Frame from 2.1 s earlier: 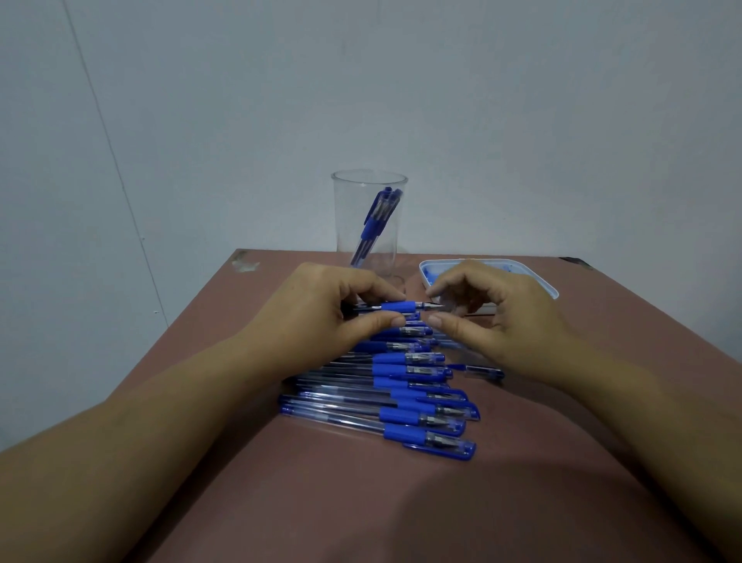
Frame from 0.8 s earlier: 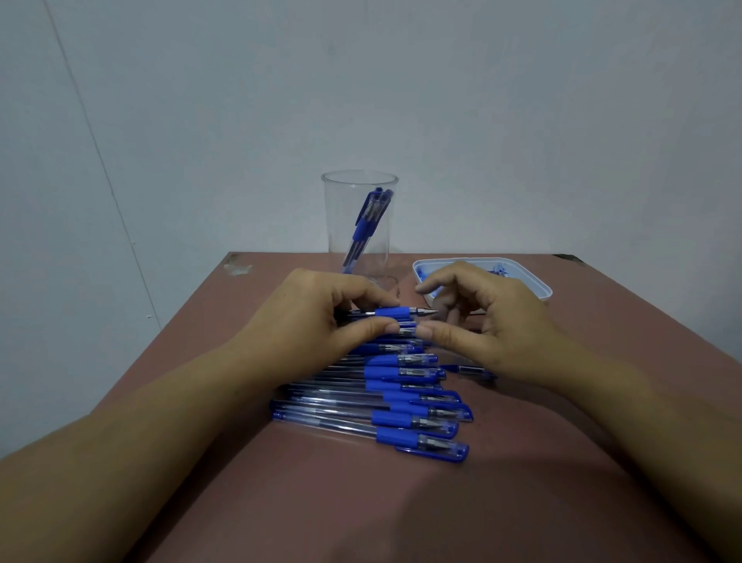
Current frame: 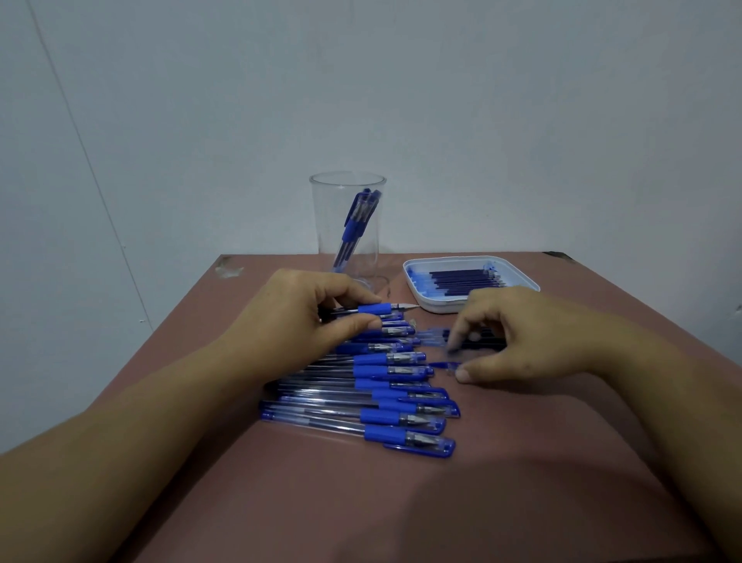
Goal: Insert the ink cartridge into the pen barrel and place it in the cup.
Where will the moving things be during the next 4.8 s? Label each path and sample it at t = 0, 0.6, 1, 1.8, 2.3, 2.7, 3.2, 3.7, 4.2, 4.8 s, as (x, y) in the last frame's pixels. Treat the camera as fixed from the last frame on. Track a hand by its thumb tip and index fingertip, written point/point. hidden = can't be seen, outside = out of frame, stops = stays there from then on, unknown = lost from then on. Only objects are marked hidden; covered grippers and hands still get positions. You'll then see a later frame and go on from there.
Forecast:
clear pen with blue grip: (343, 311) (345, 314) (354, 317) (387, 266) (400, 149) (350, 240) hidden hidden hidden hidden
clear pen cap with blue clip: (452, 366) (438, 305) (419, 314) (454, 248) (448, 121) (362, 207) hidden hidden hidden hidden
clear pen with blue grip: hidden hidden hidden (348, 303) (348, 303) (348, 303) (348, 303) (350, 308) (360, 286) (359, 300)
clear pen cap with blue clip: hidden hidden hidden (392, 313) (392, 313) (392, 313) (392, 313) (391, 314) (406, 286) (402, 298)
left hand: (379, 321)/(388, 303) (380, 325)/(387, 306) (384, 326)/(393, 306) (380, 296)/(363, 236) (345, 257)/(326, 171) (346, 258)/(327, 180) (394, 339)/(363, 270) (394, 374)/(369, 310) (390, 316)/(391, 267) (386, 311)/(393, 290)
right hand: (452, 375)/(447, 353) (431, 314)/(430, 304) (410, 318)/(406, 311) (435, 256)/(445, 237) (435, 130)/(461, 110) (368, 183)/(367, 187) (406, 296)/(399, 287) (403, 325)/(398, 317) (419, 279)/(418, 277) (403, 298)/(407, 293)

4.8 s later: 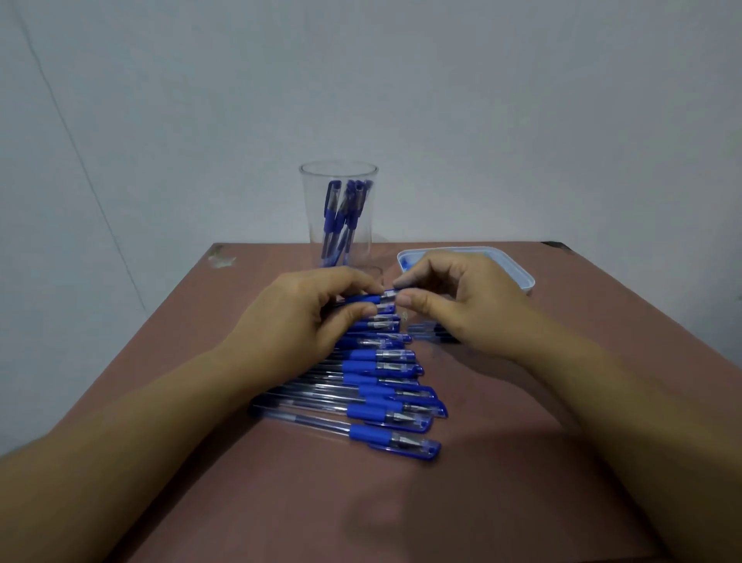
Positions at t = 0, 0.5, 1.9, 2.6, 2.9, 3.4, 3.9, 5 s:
clear pen with blue grip: (341, 302) (340, 315) (321, 315) stops
clear pen cap with blue clip: (390, 295) (393, 305) (441, 362) stops
right hand: (392, 295)/(395, 289) (396, 303)/(396, 302) (416, 323)/(418, 309) (391, 312)/(388, 295) (389, 317)/(388, 295) (386, 312)/(383, 308) (385, 313)/(379, 295) (385, 305)/(380, 299)

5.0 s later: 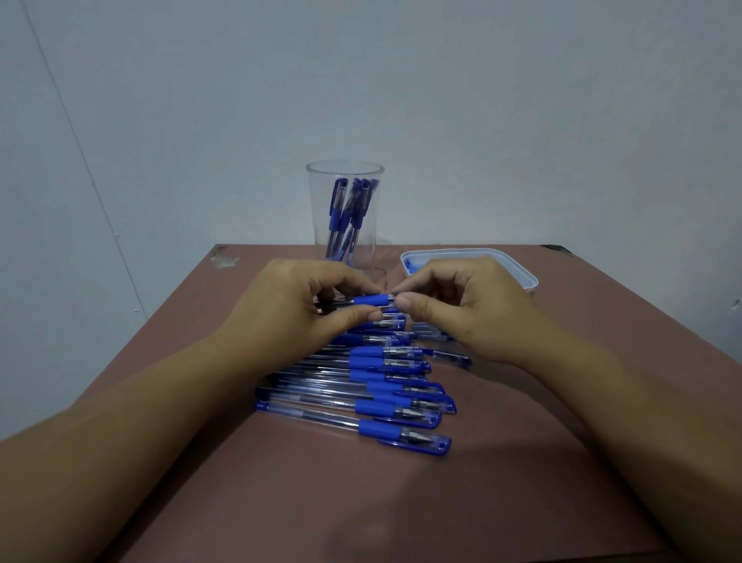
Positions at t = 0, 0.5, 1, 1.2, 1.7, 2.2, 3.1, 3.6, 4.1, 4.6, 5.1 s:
clear pen with blue grip: (337, 302) (333, 297) (334, 303) (337, 307) (336, 308) (333, 308) (324, 299) stops
silver cone pen tip: (397, 298) (442, 333) (436, 344) stops
blue ink cartridge: hidden (399, 292) (401, 297) (402, 301) (411, 302) (448, 302) (481, 338) stops
blue ink cartridge: hidden hidden hidden hidden hidden hidden hidden hidden hidden (470, 284) (465, 266)
left hand: (381, 312)/(383, 292) (375, 304)/(384, 283) (369, 309)/(381, 283) (369, 316)/(383, 289) (370, 317)/(384, 290) (368, 317)/(382, 293) (354, 307)/(367, 281) (352, 303)/(363, 277) stops
right hand: (393, 300)/(388, 294) (438, 333)/(425, 332) (437, 303)/(429, 300) (401, 304)/(405, 291) (414, 312)/(409, 294) (410, 314)/(398, 300) (482, 323)/(476, 319) (474, 268)/(468, 261) (462, 286)/(458, 278) (462, 288)/(456, 280) (454, 267)/(456, 261)

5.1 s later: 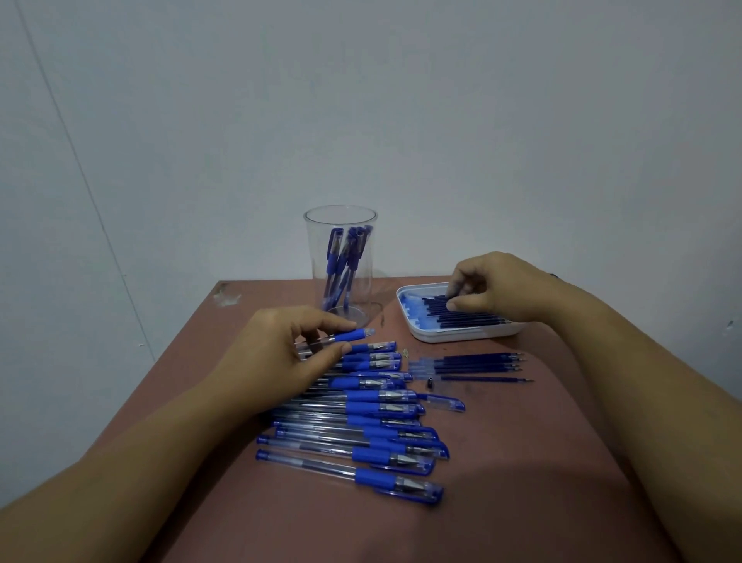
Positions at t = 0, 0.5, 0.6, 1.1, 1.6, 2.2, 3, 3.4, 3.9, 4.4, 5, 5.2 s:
clear pen with blue grip: (320, 341) (320, 342) (321, 341) (325, 344) (322, 344) (331, 356) (327, 351) (325, 347) (323, 345) (326, 348) stops
silver cone pen tip: (430, 384) (430, 384) (430, 384) (430, 384) (430, 384) (430, 384) (430, 384) (431, 384) (412, 335) (395, 342) stops
blue ink cartridge: (457, 304) (444, 321) (444, 322) (438, 336) (437, 335) (396, 350) (388, 345) (386, 341) (384, 338) hidden hidden hidden
left hand: (347, 348)/(358, 322) (351, 345)/(360, 320) (351, 346)/(360, 319) (354, 348)/(364, 324) (352, 349)/(362, 327) (364, 360)/(374, 339) (360, 354)/(369, 333) (355, 352)/(367, 331) (355, 350)/(366, 326) (360, 351)/(367, 329) stops
right hand: (447, 306)/(448, 299) (441, 331)/(439, 322) (437, 333)/(438, 323) (432, 342)/(433, 335) (432, 341)/(433, 335) (411, 365)/(398, 347) (413, 347)/(393, 331) (424, 385)/(414, 382) (414, 342)/(414, 335) (392, 353)/(392, 345) (386, 351)/(378, 338) (387, 352)/(383, 338)

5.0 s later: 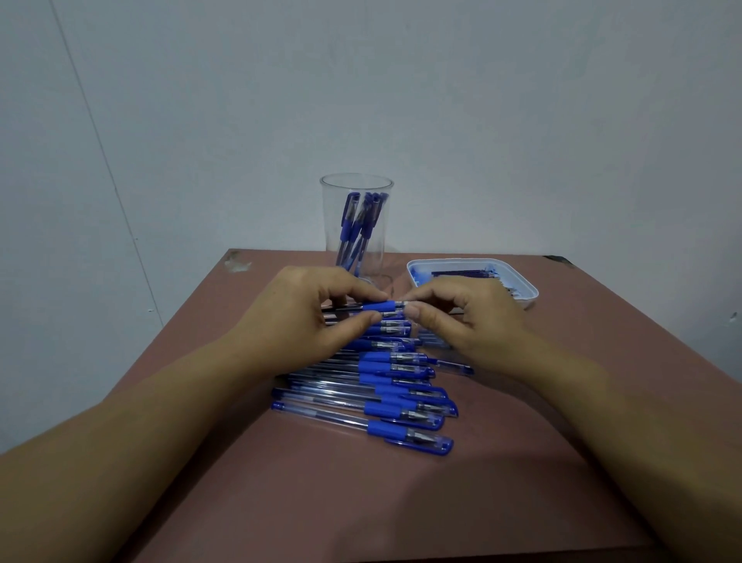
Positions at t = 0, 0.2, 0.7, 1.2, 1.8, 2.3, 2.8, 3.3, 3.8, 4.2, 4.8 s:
clear pen with blue grip: (343, 309) (343, 309) (345, 310) (345, 314) (346, 315) (363, 318) (405, 237) (375, 188) (359, 237) hidden hidden
clear pen cap with blue clip: (453, 366) (453, 366) (453, 366) (453, 366) (457, 316) (419, 313) (470, 217) (414, 149) (374, 201) hidden hidden
clear pen with blue grip: (378, 301) (378, 301) (378, 301) (378, 301) (378, 301) (378, 301) (378, 301) (378, 301) (378, 301) (378, 301) (374, 281)
clear pen cap with blue clip: (395, 314) (395, 314) (395, 314) (395, 314) (395, 314) (395, 314) (395, 314) (395, 314) (395, 314) (395, 314) (406, 288)
left hand: (377, 313)/(387, 291) (376, 313)/(386, 292) (378, 315)/(386, 293) (377, 317)/(388, 296) (378, 320)/(387, 301) (384, 325)/(392, 305) (376, 274)/(357, 198) (355, 245)/(343, 181) (356, 253)/(335, 181) (387, 362)/(372, 314) (381, 330)/(371, 278)
right hand: (401, 311)/(394, 298) (401, 314)/(398, 299) (403, 314)/(397, 281) (403, 308)/(398, 302) (450, 331)/(453, 324) (417, 315)/(409, 311) (448, 221)/(453, 205) (405, 155)/(421, 140) (402, 214)/(397, 193) (405, 307)/(398, 295) (416, 286)/(416, 286)

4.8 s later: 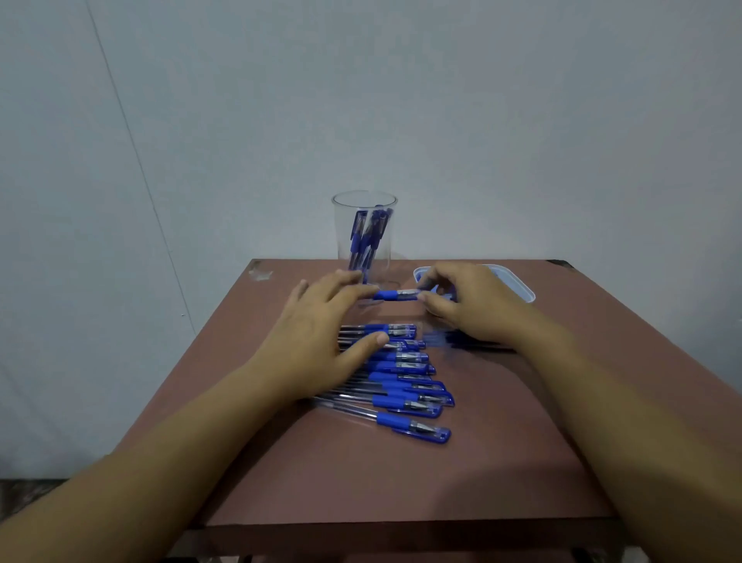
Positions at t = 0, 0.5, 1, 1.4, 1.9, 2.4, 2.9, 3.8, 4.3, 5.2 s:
clear pen with blue grip: (374, 295) (390, 308) (385, 324) (391, 325) (392, 327) (380, 327) (362, 330) (362, 328) (371, 334) (369, 330)
clear pen cap with blue clip: (409, 295) (430, 302) (424, 318) (434, 318) (436, 315) (425, 323) (454, 313) (455, 384) stops
left hand: (386, 332)/(378, 286) (398, 313)/(410, 295) (398, 321)/(413, 309) (397, 317)/(421, 307) (400, 312)/(436, 303) (410, 328)/(416, 311) (392, 318)/(410, 317) (388, 329)/(407, 314) (399, 332)/(419, 315) (398, 332)/(414, 309)
right hand: (418, 293)/(418, 293) (434, 303)/(434, 295) (423, 311)/(420, 311) (432, 310)/(428, 308) (444, 306)/(437, 302) (428, 316)/(427, 318) (458, 303)/(456, 304) (447, 335)/(438, 325) (420, 333)/(424, 324) (421, 323)/(419, 319)

